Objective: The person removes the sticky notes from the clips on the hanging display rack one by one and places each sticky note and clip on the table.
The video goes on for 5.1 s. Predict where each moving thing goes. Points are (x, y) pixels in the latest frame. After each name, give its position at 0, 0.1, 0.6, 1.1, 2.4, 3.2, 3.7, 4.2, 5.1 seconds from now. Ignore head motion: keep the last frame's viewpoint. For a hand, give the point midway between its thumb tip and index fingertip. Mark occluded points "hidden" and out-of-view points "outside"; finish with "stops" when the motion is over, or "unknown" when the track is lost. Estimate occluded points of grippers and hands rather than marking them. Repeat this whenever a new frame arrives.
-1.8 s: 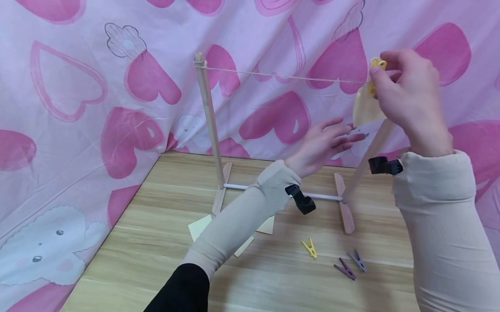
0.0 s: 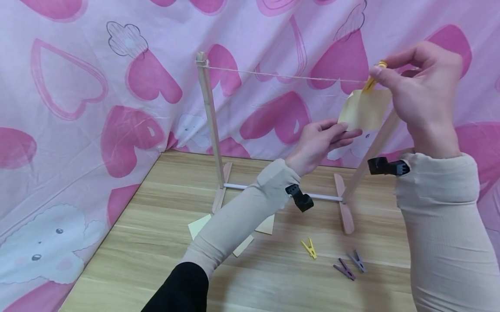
pale yellow sticky note: (365, 110) (364, 110) (356, 111) (347, 114) (293, 174) (252, 241) (222, 264) (218, 267) (220, 269)
yellow plastic clothespin: (374, 76) (375, 75) (377, 66) (380, 64) (397, 115) (376, 184) (326, 234) (309, 266) (307, 274)
left hand: (355, 123) (354, 123) (345, 123) (335, 125) (279, 170) (247, 229) (223, 251) stops
right hand: (379, 65) (381, 63) (385, 52) (392, 49) (409, 111) (379, 184) (324, 236) (305, 271) (302, 282)

